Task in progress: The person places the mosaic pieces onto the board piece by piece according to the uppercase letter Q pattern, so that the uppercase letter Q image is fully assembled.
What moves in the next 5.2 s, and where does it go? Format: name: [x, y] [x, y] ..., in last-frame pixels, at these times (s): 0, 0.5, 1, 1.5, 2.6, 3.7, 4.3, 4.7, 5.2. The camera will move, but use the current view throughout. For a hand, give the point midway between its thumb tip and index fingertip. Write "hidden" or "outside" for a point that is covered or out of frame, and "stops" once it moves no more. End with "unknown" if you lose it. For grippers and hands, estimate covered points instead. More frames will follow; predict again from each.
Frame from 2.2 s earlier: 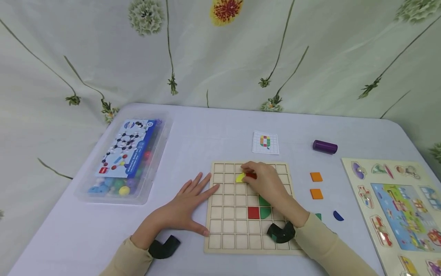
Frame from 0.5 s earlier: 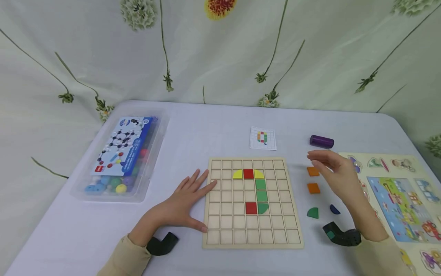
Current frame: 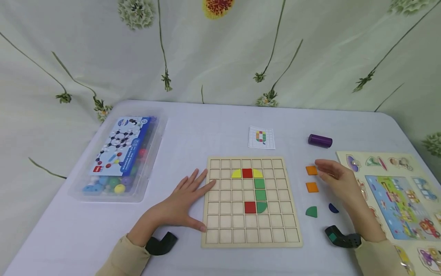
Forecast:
orange square tile: [311, 170] [311, 171] [310, 169] [307, 166] [239, 179] [236, 184] stops
right hand: [307, 165] [303, 169] [301, 169] [298, 164] [229, 180] [226, 184] [291, 167] [301, 180] [300, 183]

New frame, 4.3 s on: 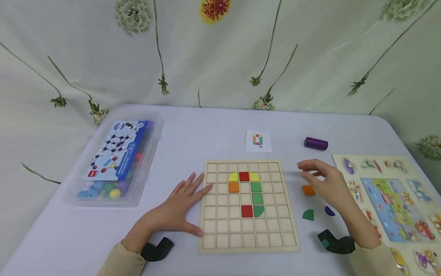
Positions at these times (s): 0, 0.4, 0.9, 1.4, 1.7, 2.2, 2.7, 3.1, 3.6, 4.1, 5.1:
orange square tile: [309, 190] [309, 190] [307, 189] [299, 186] [290, 177] [242, 184] [234, 198] stops
right hand: [288, 170] [297, 183] [297, 186] [287, 182] [279, 175] [232, 184] [222, 199] [222, 199] [244, 184] [294, 193] [297, 212]

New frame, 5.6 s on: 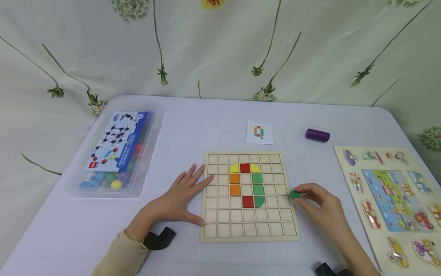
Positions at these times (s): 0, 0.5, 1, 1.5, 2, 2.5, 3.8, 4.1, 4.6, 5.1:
green quarter-circle tile: [295, 195] [246, 189] [238, 197] [238, 201] stops
dark blue semicircle tile: [330, 202] [330, 202] [330, 202] [330, 202] [330, 202] [330, 202] [330, 202] [330, 201] [322, 199] [282, 197]
right hand: [285, 195] [237, 190] [228, 197] [230, 196] [225, 201] [222, 204] [316, 191] [316, 199] [312, 195] [273, 197]

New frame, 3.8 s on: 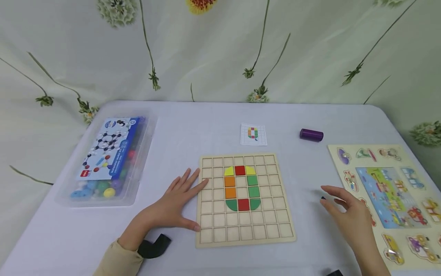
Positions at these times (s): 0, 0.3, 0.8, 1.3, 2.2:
dark blue semicircle tile: [323, 199] [325, 201] [317, 199] [277, 199] [256, 213]
right hand: [311, 191] [312, 199] [307, 195] [268, 199] [246, 216]

